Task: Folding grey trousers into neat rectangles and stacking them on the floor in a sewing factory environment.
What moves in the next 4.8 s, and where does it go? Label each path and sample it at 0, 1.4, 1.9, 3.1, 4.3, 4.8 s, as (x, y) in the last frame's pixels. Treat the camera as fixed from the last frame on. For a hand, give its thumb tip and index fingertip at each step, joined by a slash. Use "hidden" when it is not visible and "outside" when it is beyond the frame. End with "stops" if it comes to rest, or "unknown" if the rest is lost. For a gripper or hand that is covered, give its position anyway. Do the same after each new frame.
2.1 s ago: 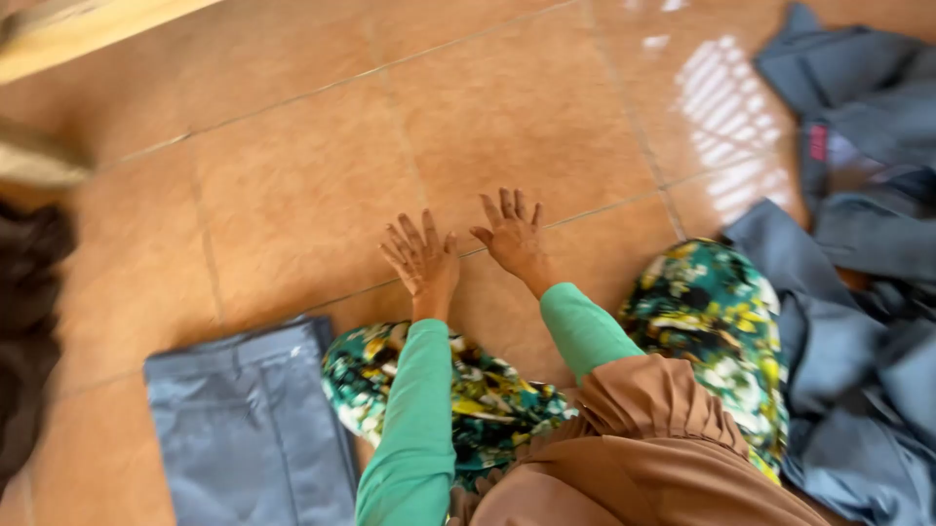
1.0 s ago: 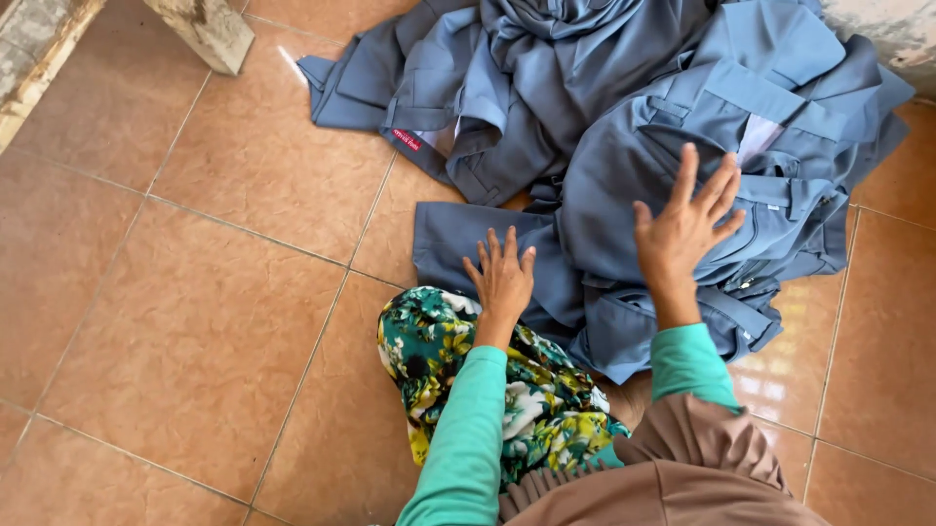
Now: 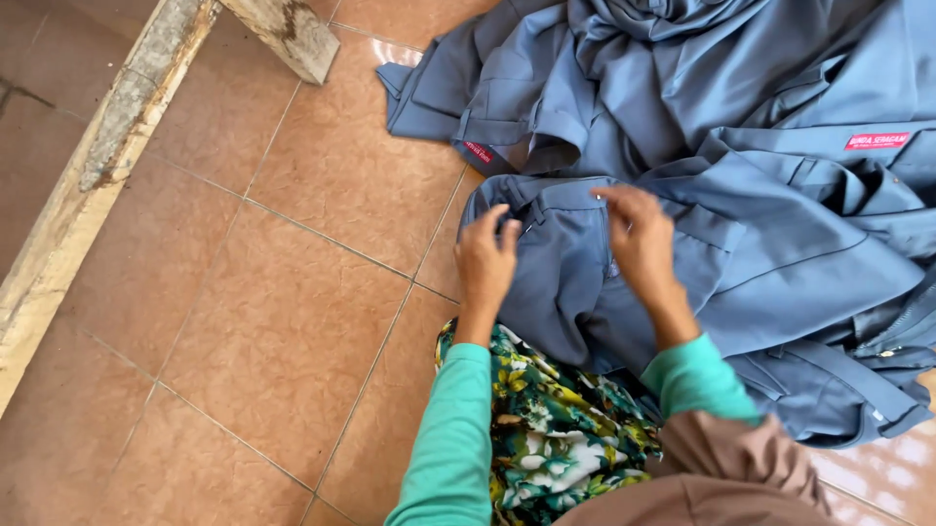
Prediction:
grey trousers: (673, 270) (646, 264) (610, 260) (455, 283) (372, 350) (314, 427)
left hand: (513, 225)/(506, 206) (435, 331)/(420, 351) (390, 297)/(387, 313) (294, 446)/(255, 475) (273, 512)/(293, 502) (290, 483)/(347, 464)
right hand: (613, 206)/(593, 193) (614, 139)/(609, 123) (518, 203)/(518, 177) (376, 414)/(335, 413) (377, 437)/(355, 433) (340, 454)/(329, 448)

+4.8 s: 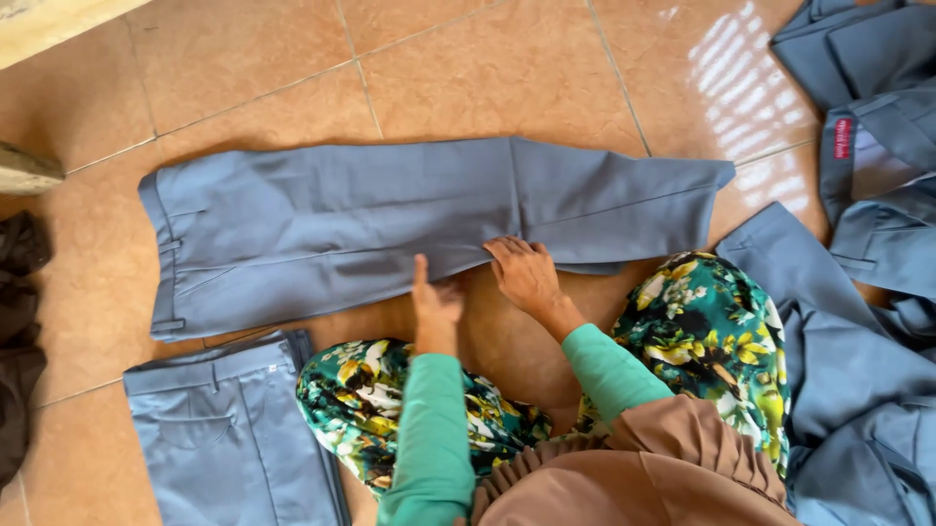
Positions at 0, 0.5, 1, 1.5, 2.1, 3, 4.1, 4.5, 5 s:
grey trousers: (431, 216) (398, 200) (339, 159) (396, 219) (402, 221) (410, 221) (465, 216) (446, 219) (439, 220)
left hand: (420, 241)/(441, 268) (350, 207)/(381, 194) (244, 171)/(257, 145) (358, 276)/(317, 299) (439, 251)/(421, 219) (448, 251)/(430, 218) (436, 216)/(459, 216) (451, 238)/(431, 226) (462, 221)/(446, 197)
right hand: (495, 258)/(486, 245) (599, 212)/(590, 182) (635, 80)/(600, 86) (631, 235)/(608, 229) (593, 207)/(610, 203) (598, 221)/(621, 215) (470, 212)/(485, 166) (531, 217)/(531, 202) (601, 205)/(619, 179)

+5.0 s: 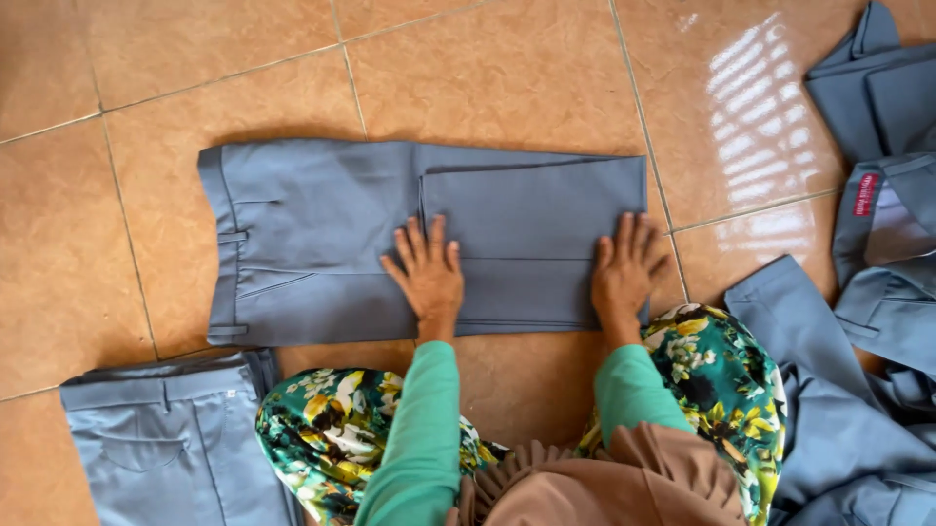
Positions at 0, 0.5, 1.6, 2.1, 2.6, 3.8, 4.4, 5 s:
grey trousers: (427, 241) (427, 235) (481, 265) (519, 276) (494, 267) (496, 267) (497, 263) (494, 258)
left hand: (453, 244)/(437, 217) (494, 199)/(486, 167) (514, 313)/(491, 288) (413, 274)/(449, 265) (384, 308)/(375, 284) (472, 295)/(464, 264) (473, 292)/(464, 261) (434, 306)/(383, 291)
right hand: (606, 240)/(628, 214) (582, 184)/(599, 153) (653, 293)/(658, 240) (455, 338)/(469, 268) (543, 310)/(558, 279) (490, 258)/(492, 225) (489, 294)/(498, 260) (527, 289)/(536, 251)

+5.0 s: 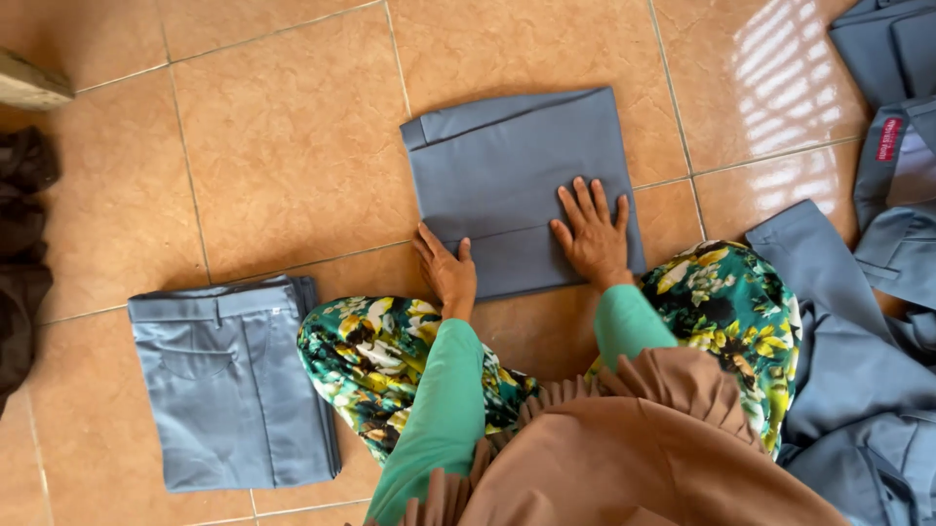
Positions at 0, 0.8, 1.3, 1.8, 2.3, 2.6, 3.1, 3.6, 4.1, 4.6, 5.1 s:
grey trousers: (522, 194) (493, 229) (503, 192) (519, 199) (525, 212) (527, 210) (528, 211) (531, 211) (516, 215) (497, 230) (159, 366)
left hand: (464, 242)/(418, 224) (444, 268)/(443, 264) (506, 226)/(519, 239) (455, 245)/(466, 241) (457, 278)/(406, 282) (555, 246)/(548, 215) (451, 230)/(435, 204) (485, 248)/(469, 235) (538, 282)/(517, 290) (465, 286)/(451, 268) (137, 484)/(127, 466)
right hand: (552, 222)/(562, 188) (563, 295)/(542, 244) (552, 249)/(551, 252) (572, 239)/(561, 244) (608, 232)/(630, 216) (561, 232)/(572, 200) (557, 233)/(572, 201) (569, 229)/(576, 200) (570, 254)/(595, 235) (603, 179)/(601, 179) (209, 238)/(209, 216)

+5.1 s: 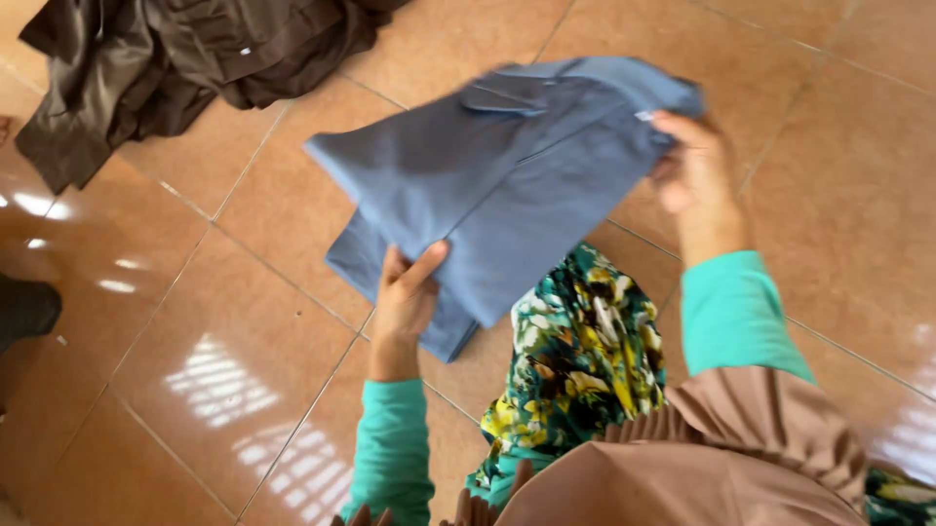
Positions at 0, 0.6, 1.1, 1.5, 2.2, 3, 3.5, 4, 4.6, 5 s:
grey trousers: (505, 175) (432, 234) (425, 230) stops
left hand: (443, 245)/(432, 225) (407, 306)/(367, 303) (469, 223)/(446, 195) (502, 215)/(479, 188) (636, 217)/(627, 179) (913, 367)/(920, 329) outside outside outside outside
right hand: (653, 119)/(663, 101) (515, 212)/(545, 189) (491, 210)/(497, 176) (512, 216)/(522, 179) (659, 226)/(688, 195) (931, 378)/outside outside outside outside outside

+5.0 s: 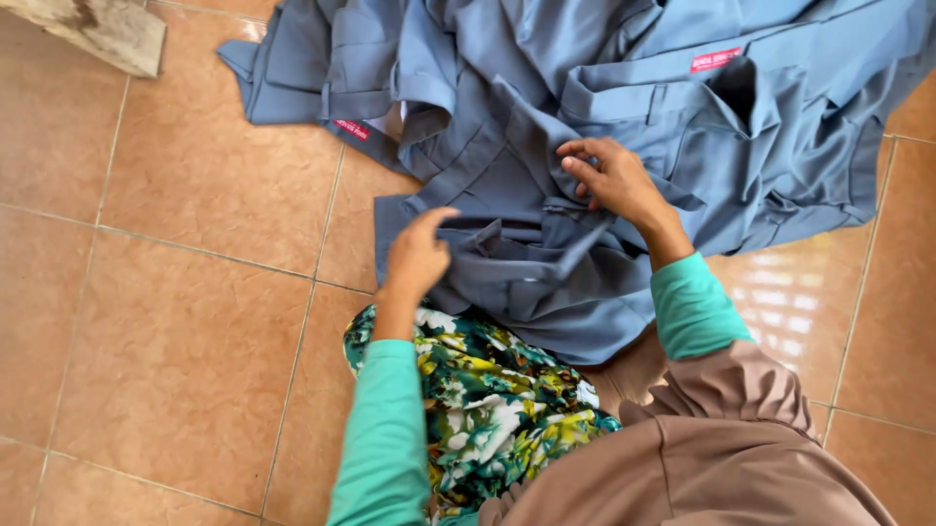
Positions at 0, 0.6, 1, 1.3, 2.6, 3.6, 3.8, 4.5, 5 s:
grey trousers: (541, 248) (529, 241) (536, 252) (486, 251) (291, 160) (285, 367) (261, 394) (248, 455) (217, 517)
left hand: (435, 243)/(456, 209) (590, 293)/(578, 263) (365, 271)/(358, 271) (291, 290)/(291, 298) outside outside outside/(240, 503) outside outside/(238, 513)
right hand: (564, 161)/(562, 153) (535, 136)/(517, 70) (526, 110)/(497, 112) (341, 285)/(338, 264) (396, 147)/(395, 150) (250, 446)/(254, 450) (223, 495)/(230, 494) (291, 431)/(295, 433) (238, 492)/(240, 487)

